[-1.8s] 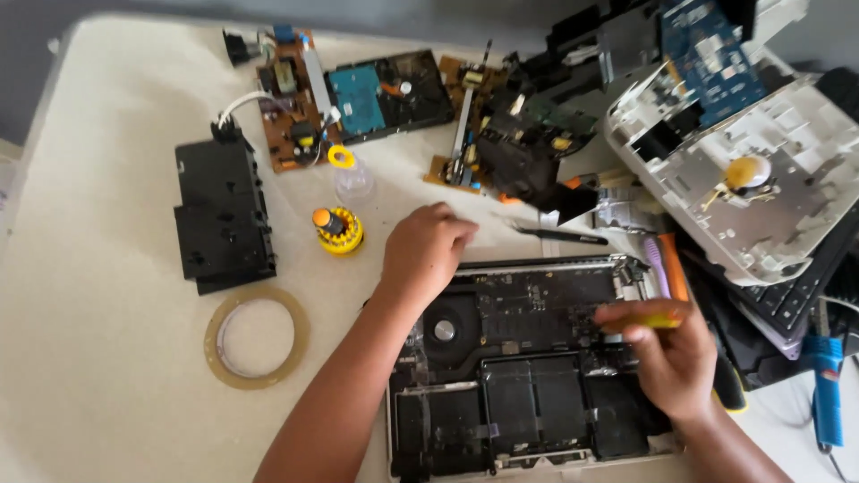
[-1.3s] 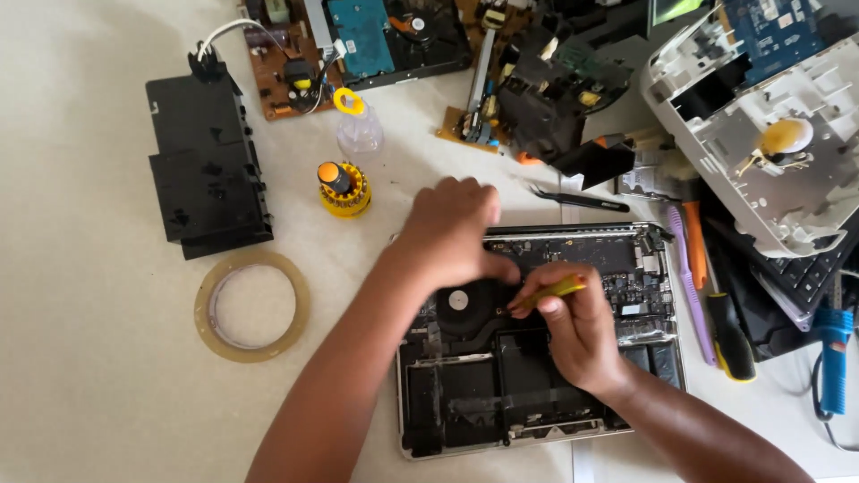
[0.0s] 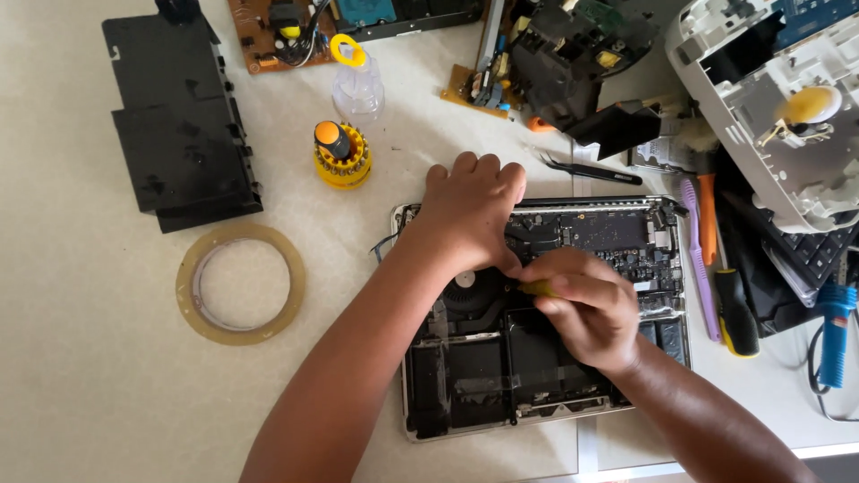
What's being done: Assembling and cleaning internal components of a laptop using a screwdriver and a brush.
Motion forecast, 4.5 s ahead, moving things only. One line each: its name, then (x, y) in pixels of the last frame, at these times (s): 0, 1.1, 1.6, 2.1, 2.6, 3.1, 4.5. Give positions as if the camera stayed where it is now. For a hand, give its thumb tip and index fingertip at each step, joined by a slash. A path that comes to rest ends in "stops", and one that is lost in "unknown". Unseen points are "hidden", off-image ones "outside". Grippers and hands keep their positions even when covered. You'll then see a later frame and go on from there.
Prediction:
small yellow screwdriver: (540, 287) (543, 290) (569, 191) (608, 167) stops
left hand: (520, 273)/(508, 202) (511, 270)/(505, 202) (498, 247)/(496, 199) (552, 228)/(516, 199) (539, 217)/(516, 208) (542, 221)/(523, 208) (490, 161)/(501, 131)
right hand: (531, 301)/(547, 285) (554, 292)/(552, 285) (637, 217)/(650, 200) (708, 265)/(708, 258) (658, 159)/(648, 144) (724, 286)/(724, 275) (632, 171)/(633, 163)

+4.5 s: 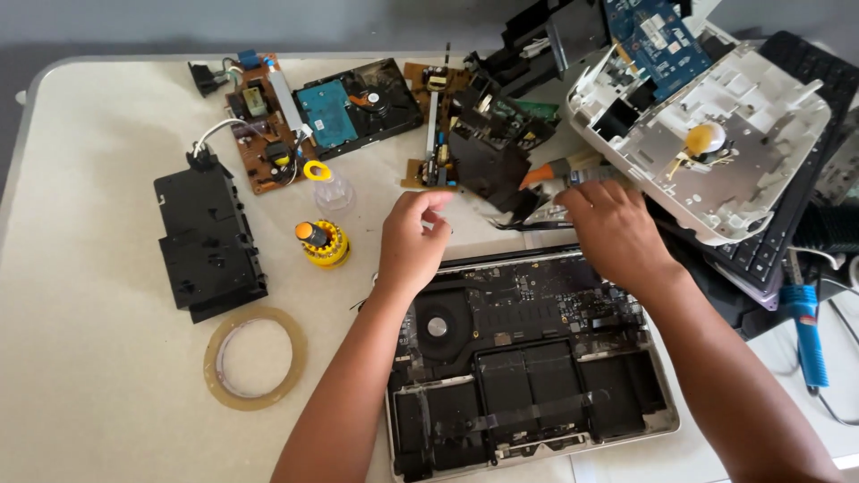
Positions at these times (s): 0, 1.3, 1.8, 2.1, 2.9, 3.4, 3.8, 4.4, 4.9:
small yellow screwdriver: (547, 211) (547, 211) (547, 211) (547, 211) (547, 211) (547, 211) (545, 214) (550, 236) (562, 226)
clear-handled screwdriver: hidden (556, 246) (656, 225) (665, 207) (602, 244) (572, 178) (521, 195) stops
orange and black screwdriver: (311, 235) (311, 235) (311, 235) (311, 235) (311, 235) (311, 235) (311, 235) (311, 235) (292, 227)
left hand: (442, 223)/(447, 198) (407, 207)/(417, 182) (411, 209)/(406, 177) (414, 208)/(410, 176) (419, 211)/(414, 182) (423, 210)/(416, 181) (420, 206)/(413, 178) (443, 196)/(424, 186) (287, 240)/(290, 220)
right hand: (569, 211)/(567, 205) (569, 268)/(559, 230) (661, 221)/(613, 209) (660, 208)/(610, 207) (566, 226)/(571, 204) (568, 204)/(564, 208) (557, 217)/(558, 201) (568, 243)/(567, 231) (572, 230)/(574, 218)

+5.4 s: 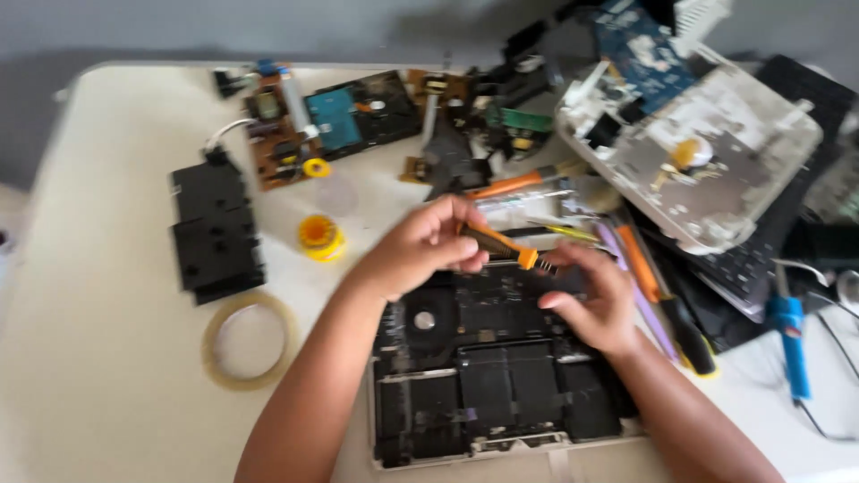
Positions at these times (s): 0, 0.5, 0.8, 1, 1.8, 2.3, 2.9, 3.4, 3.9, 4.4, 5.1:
orange and black screwdriver: (497, 243) (546, 273) (552, 284) (577, 288) (586, 279) (602, 284) (604, 291) (601, 321) (601, 333) (608, 321) (618, 305)
yellow bit holder: (321, 237) (335, 231) (346, 226) (418, 234) (533, 279) (551, 284) (546, 289) (537, 319) (531, 328) (534, 316) (550, 290)
left hand: (473, 243)/(483, 221) (360, 233)/(348, 192) (346, 250)/(340, 213) (407, 263)/(421, 212) (515, 302)/(527, 235) (544, 306)/(539, 242) (511, 279)/(516, 279) (498, 296)/(506, 301) (502, 297)/(506, 305) (504, 290)/(510, 297) (557, 325)/(549, 242)
right hand: (539, 300)/(561, 248) (577, 237)/(562, 245) (585, 237)/(564, 255) (596, 240)/(572, 256) (538, 304)/(535, 241) (560, 310)/(545, 244) (549, 314)/(548, 253) (537, 358)/(538, 285) (534, 358)/(530, 291) (543, 340)/(534, 282) (560, 332)/(559, 250)

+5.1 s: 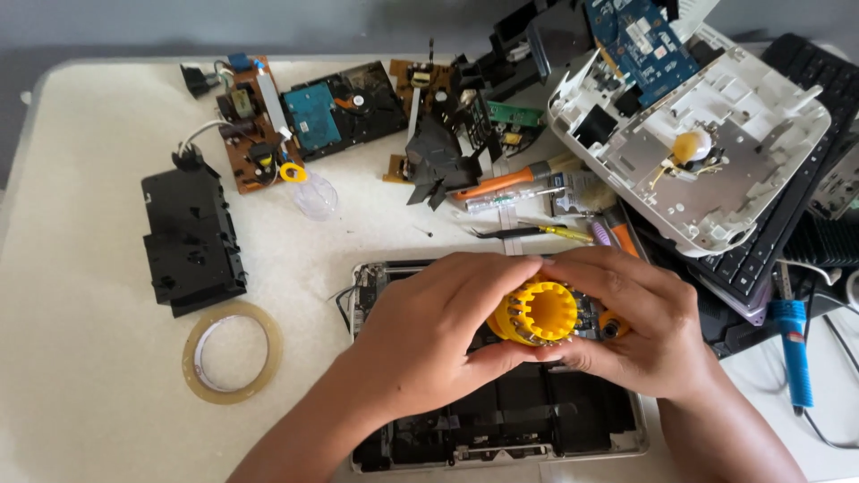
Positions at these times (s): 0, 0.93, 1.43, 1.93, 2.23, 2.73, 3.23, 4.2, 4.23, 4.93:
orange and black screwdriver: (612, 326) (629, 339) (624, 343) (603, 330) (595, 324) (595, 351) (569, 327) (565, 347) (565, 347) (659, 271)
yellow bit holder: (538, 311) (533, 312) (531, 292) (314, 208) (323, 253) stops
small metal screwdriver bit: hidden hidden (543, 314) (547, 325) (549, 330) (552, 338) (548, 336) (540, 332) (541, 333) (588, 279)
left hand: (545, 350)/(536, 263) (549, 345)/(523, 277) (526, 314)/(517, 262) (327, 234)/(314, 176) (343, 262)/(297, 190) (554, 341)/(552, 328) (494, 292)/(501, 280) (538, 334)/(545, 310) (539, 334)/(546, 310) (534, 362)/(539, 339)
right hand: (550, 356)/(549, 266) (562, 350)/(562, 299) (564, 319)/(560, 301) unknown

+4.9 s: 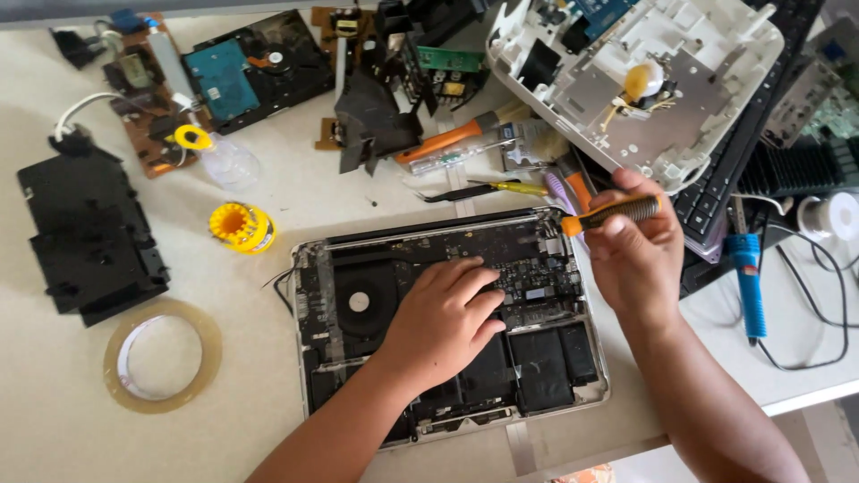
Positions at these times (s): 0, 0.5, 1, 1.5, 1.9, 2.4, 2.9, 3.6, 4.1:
orange and black screwdriver: (613, 215) (646, 217) (654, 203) (581, 236) (580, 244) (582, 239) (589, 234) (612, 212) (602, 210)
small metal screwdriver bit: (544, 231) (588, 255) (581, 228) hidden hidden hidden hidden hidden hidden
left hand: (495, 322)/(498, 297) (486, 306)/(486, 289) (483, 307)/(477, 256) (493, 319)/(481, 271) (493, 318)/(480, 272) (493, 316)/(481, 271) (497, 309)/(487, 265) (506, 341)/(501, 280) (504, 341)/(499, 285)
right hand: (607, 219)/(618, 175) (669, 217)/(661, 179) (672, 216)/(678, 167) (567, 251)/(561, 219) (569, 270)/(559, 235) (564, 266)/(562, 231) (564, 268)/(571, 227) (618, 221)/(601, 197) (597, 215)/(596, 199)

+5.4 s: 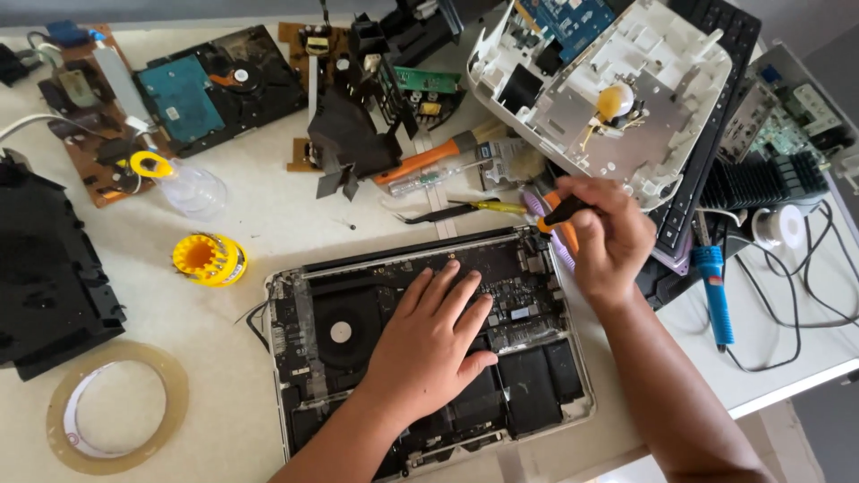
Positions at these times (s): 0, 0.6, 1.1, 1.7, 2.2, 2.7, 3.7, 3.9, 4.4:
orange and black screwdriver: (564, 212) (564, 216) (554, 210) (555, 215) (575, 234) (579, 249) (593, 296) (614, 297) (586, 286)
yellow bit holder: (209, 259) (209, 259) (209, 259) (209, 259) (209, 259) (209, 259) (417, 279) (504, 282) (518, 261)
small metal screwdriver bit: hidden hidden hidden hidden (489, 296) (497, 296) (523, 297) (541, 302) (524, 292)
left hand: (494, 353)/(486, 298) (496, 352)/(488, 295) (497, 355)/(486, 301) (484, 305)/(478, 272) (483, 307)/(480, 310) (461, 294)/(452, 287) (437, 292)/(414, 232) (513, 296)/(494, 221) (523, 280)/(486, 200)
right hand: (581, 208)/(574, 193) (560, 223)/(570, 201) (532, 220)/(559, 176) (503, 265)/(590, 181) (543, 253)/(584, 226) (492, 278)/(486, 277) (543, 306)/(545, 297) (563, 306)/(563, 304) (539, 294)/(540, 292)

